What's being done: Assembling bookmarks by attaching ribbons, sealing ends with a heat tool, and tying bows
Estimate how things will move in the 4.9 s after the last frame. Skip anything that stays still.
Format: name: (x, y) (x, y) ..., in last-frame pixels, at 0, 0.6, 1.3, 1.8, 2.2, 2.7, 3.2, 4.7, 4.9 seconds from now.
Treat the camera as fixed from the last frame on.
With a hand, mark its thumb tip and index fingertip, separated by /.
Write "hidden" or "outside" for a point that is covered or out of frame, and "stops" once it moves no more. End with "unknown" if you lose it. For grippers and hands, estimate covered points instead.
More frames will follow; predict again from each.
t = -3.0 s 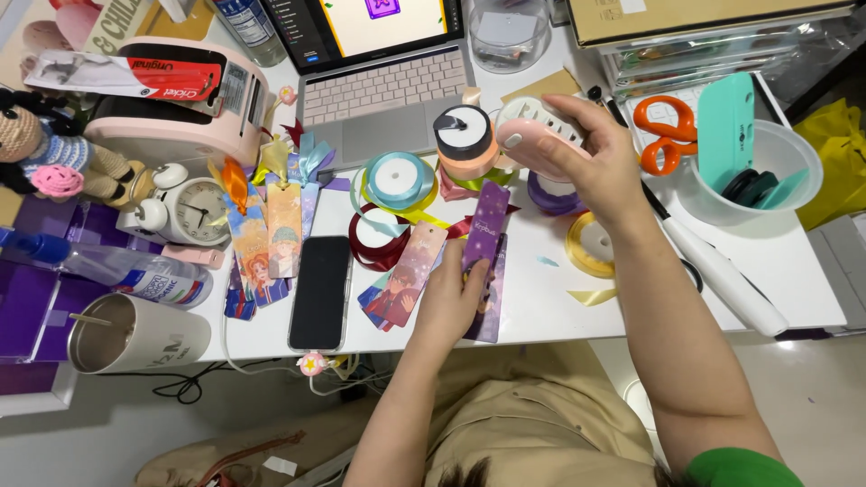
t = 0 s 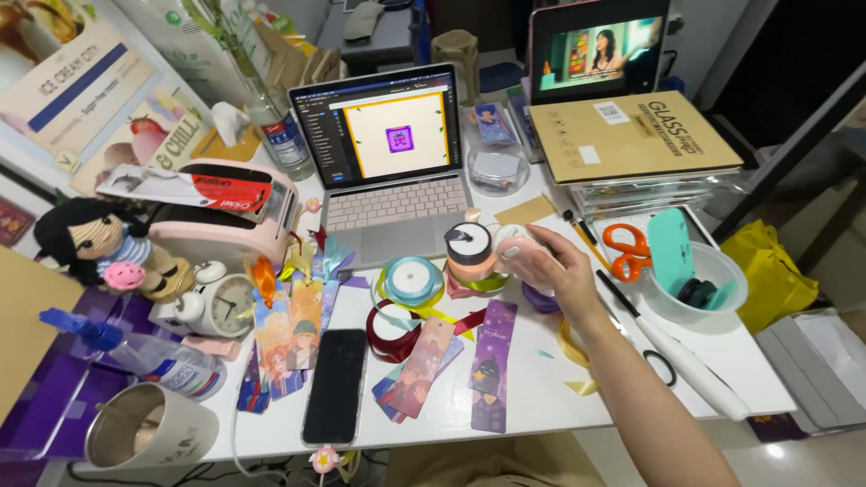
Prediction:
pink and white paper punch: (525, 256) (531, 256) (548, 256) (530, 279) (511, 278) (499, 283) (491, 297) (485, 306) (514, 244)
purple Krobus bookmark: (494, 345) (500, 342) (499, 323) (509, 348) (503, 349) (505, 358) (501, 365) (487, 359) (486, 356)
left hand: outside (506, 393)/(491, 348) (485, 365)/(485, 359) (503, 362)/(514, 362) (498, 361)/(513, 359) (501, 369)/(514, 363) (497, 372)/(510, 366) (484, 368)/(495, 365) (481, 369)/(492, 361)
right hand: (535, 251)/(530, 226) (540, 253)/(539, 229) (568, 243)/(543, 235) (559, 263)/(514, 248) (509, 287)/(500, 250) (489, 287)/(486, 257) (481, 303)/(478, 269) (476, 331)/(470, 272) (512, 258)/(519, 216)

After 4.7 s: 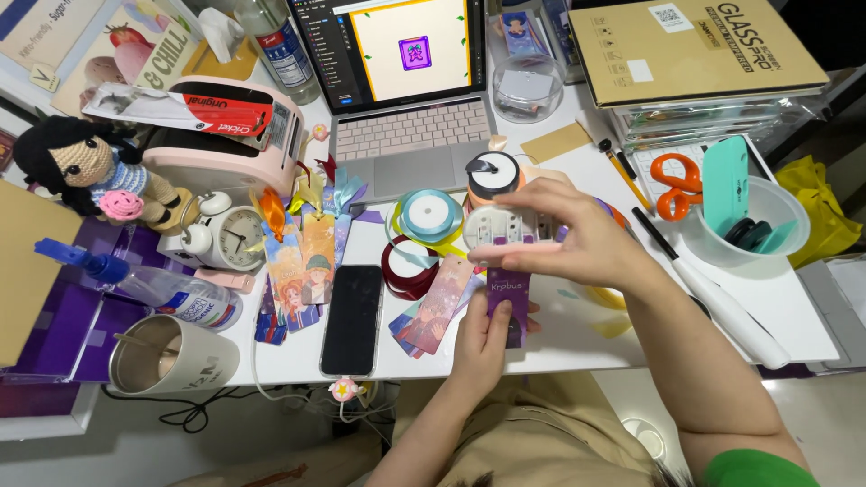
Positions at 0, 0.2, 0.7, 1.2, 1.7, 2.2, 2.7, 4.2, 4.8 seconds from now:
pink and white paper punch: (511, 237) (548, 167) (553, 181) (549, 179) (549, 183) (531, 212) (536, 223) (523, 225) (755, 265)
purple Krobus bookmark: (507, 294) (507, 289) (448, 300) (440, 312) stops
purple Sebastian bookmark: (507, 301) (507, 301) (507, 301) (516, 279) (530, 287) (525, 309) (516, 297) (523, 291) (512, 274)
left hand: (504, 303)/(516, 300) (501, 304)/(513, 296) (431, 316)/(428, 291) (525, 334)/(503, 301) (515, 331)/(506, 280) (520, 345)/(511, 318) (507, 316)/(502, 288) (518, 300)/(508, 268) (482, 311)/(476, 281)
right hand: (501, 264)/(496, 199) (546, 184)/(557, 135) (552, 195)/(565, 152) (553, 194)/(562, 152) (548, 194)/(558, 156) (528, 212)/(528, 187) (528, 216)/(525, 193) (508, 217)/(514, 203) (734, 278)/(774, 236)

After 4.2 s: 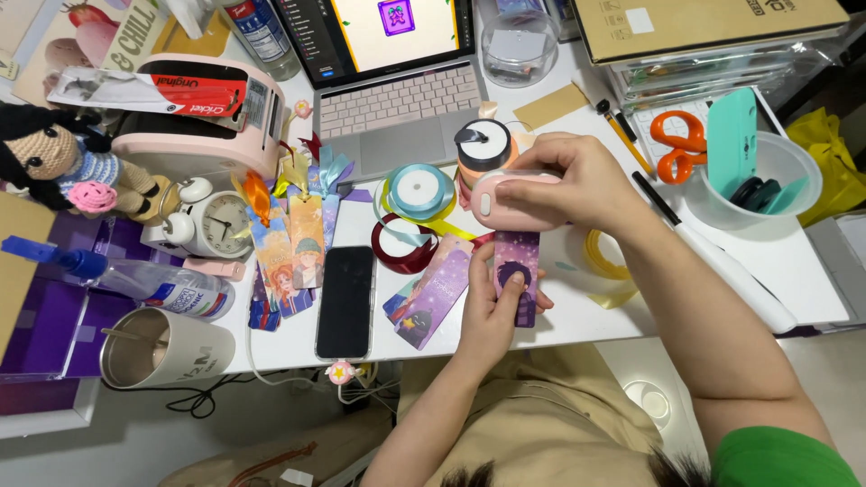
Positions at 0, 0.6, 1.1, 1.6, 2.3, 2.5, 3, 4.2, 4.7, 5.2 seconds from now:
pink and white paper punch: (517, 200) (767, 233) (803, 273) (795, 271) stops
purple Sebastian bookmark: (516, 273) (487, 265) (464, 283) (469, 289) hidden hidden hidden hidden (521, 329) (520, 338)
stack of illustrated bookmarks: (414, 289) (414, 289) (449, 272) (461, 290) (470, 273) (496, 283) (531, 301) (516, 310) (520, 332) (520, 339)
left hand: (515, 279)/(504, 245) (478, 292)/(471, 261) (463, 311)/(431, 273) (463, 317)/(446, 273) (517, 291)/(476, 271) (528, 291)/(491, 280) (550, 322)/(519, 297) (550, 318)/(521, 294) (488, 337)/(563, 338) (486, 334)/(562, 349)
right hand: (500, 192)/(506, 176) (745, 246)/(788, 199) (813, 258)/(820, 274) unknown

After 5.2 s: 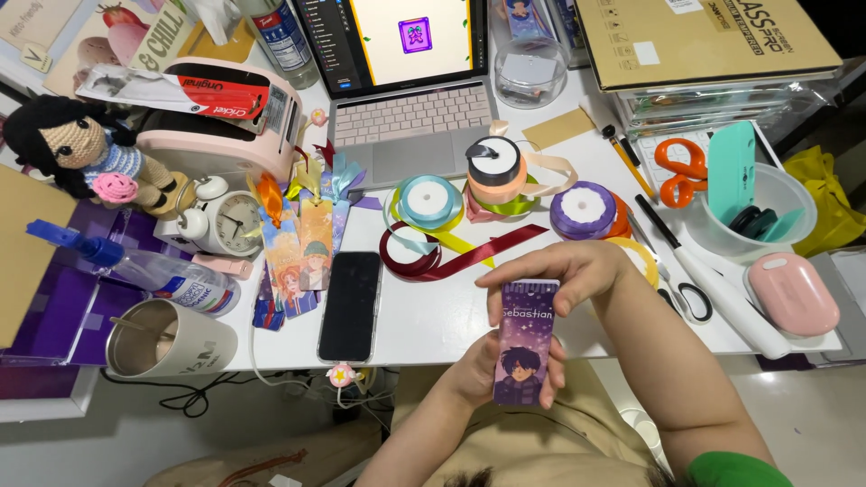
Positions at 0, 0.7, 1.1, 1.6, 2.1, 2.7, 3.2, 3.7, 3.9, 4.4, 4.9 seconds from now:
purple Sebastian bookmark: (524, 342) (470, 306) (477, 311) (491, 289) hidden hidden hidden hidden (487, 301) stops
stack of illustrated bookmarks: (524, 344) (469, 308) (473, 313) (486, 292) (485, 297) (483, 306) stops
purple ribbon spool: (583, 211) (583, 211) (583, 211) (572, 208) (513, 267) (535, 319) (542, 294) (529, 263) (500, 242) (541, 284) (547, 273)
left hand: (489, 339)/(563, 357) (468, 322)/(463, 291) (471, 317)/(455, 280) (491, 299)/(467, 277) (515, 289)/(495, 245) (532, 329)/(524, 268) (528, 300)/(498, 242) (525, 253)/(515, 225) (505, 235)/(499, 210) (549, 258)/(546, 262) (550, 224)/(547, 220)
right hand: (563, 311)/(482, 283) (467, 258)/(467, 258) (561, 196)/(554, 177) (562, 237)/(582, 177) (515, 313)/(503, 235) (536, 340)/(532, 240) (549, 304)/(554, 271) (561, 291)/(564, 261) (599, 277)/(596, 253) (684, 263)/(678, 243) (591, 240)/(609, 173)

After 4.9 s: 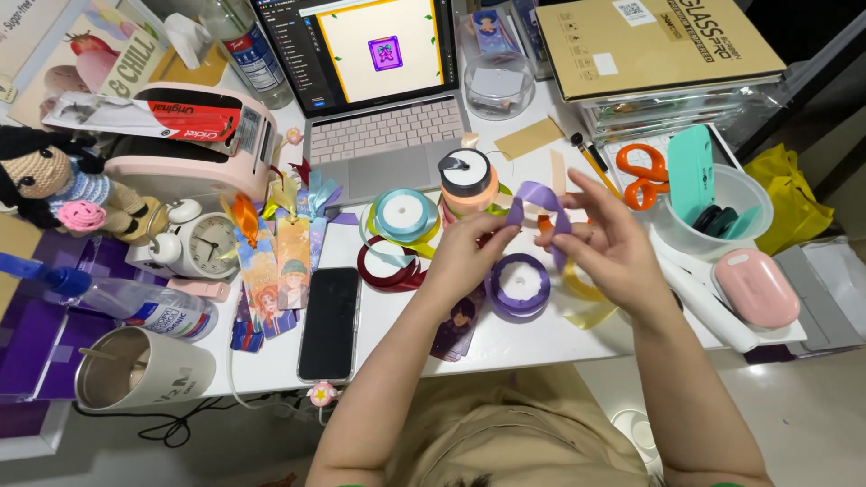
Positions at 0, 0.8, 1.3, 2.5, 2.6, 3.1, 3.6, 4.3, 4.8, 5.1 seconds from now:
white and black handled scissors: (642, 290) (642, 290) (642, 290) (642, 290) (642, 290) (642, 290) (642, 290) (642, 282) (670, 322) (720, 351)
left hand: (520, 230)/(517, 226) (447, 213)/(464, 198) (506, 248)/(505, 217) (481, 292)/(479, 244) (486, 322)/(483, 269) (525, 346)/(517, 316) (544, 363)/(538, 345) (521, 335)/(520, 335) (522, 342)/(518, 345) (524, 340)/(519, 346)
right hand: (559, 244)/(571, 179) (524, 286)/(524, 280) (521, 276)/(523, 263) (546, 279)/(544, 254) (544, 287)/(538, 267) (524, 331)/(504, 302) (540, 348)/(544, 339) (636, 314)/(658, 306) (675, 352)/(700, 358) (717, 394)/(730, 378)

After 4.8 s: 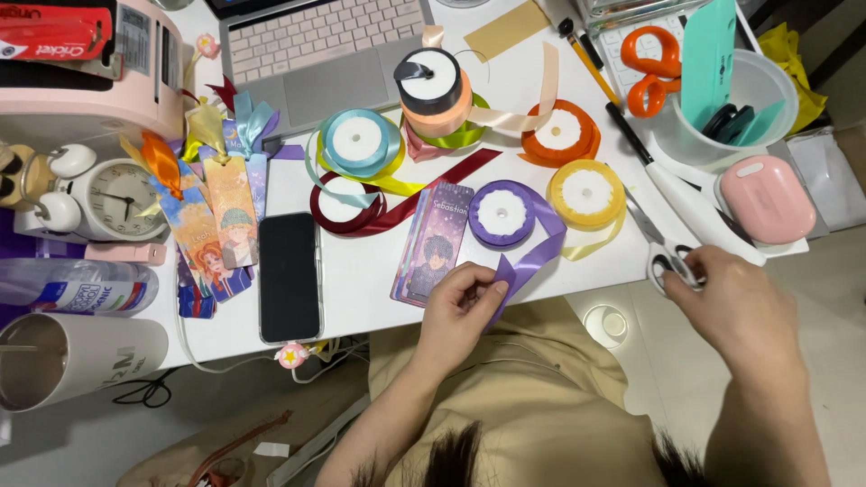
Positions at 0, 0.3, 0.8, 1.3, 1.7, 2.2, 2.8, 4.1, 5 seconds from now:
white and black handled scissors: (666, 249) (715, 275) (582, 335) (563, 315) (562, 318) (562, 321) (561, 315) (544, 303) (547, 298)
left hand: (502, 286)/(498, 289) (505, 283)/(498, 290) (526, 281)/(522, 288) (529, 288)/(525, 297) (529, 287)/(522, 295) (530, 287)/(522, 294) (532, 287)/(524, 296) (527, 310)/(520, 311) (530, 301)/(528, 306)
right hand: (668, 279)/(692, 282) (709, 319)/(722, 301) (591, 373)/(585, 384) (567, 354)/(564, 365) (559, 355)/(567, 366) (560, 358)/(570, 369) (568, 357)/(570, 369) (564, 352)/(554, 360) (568, 351)/(533, 357)

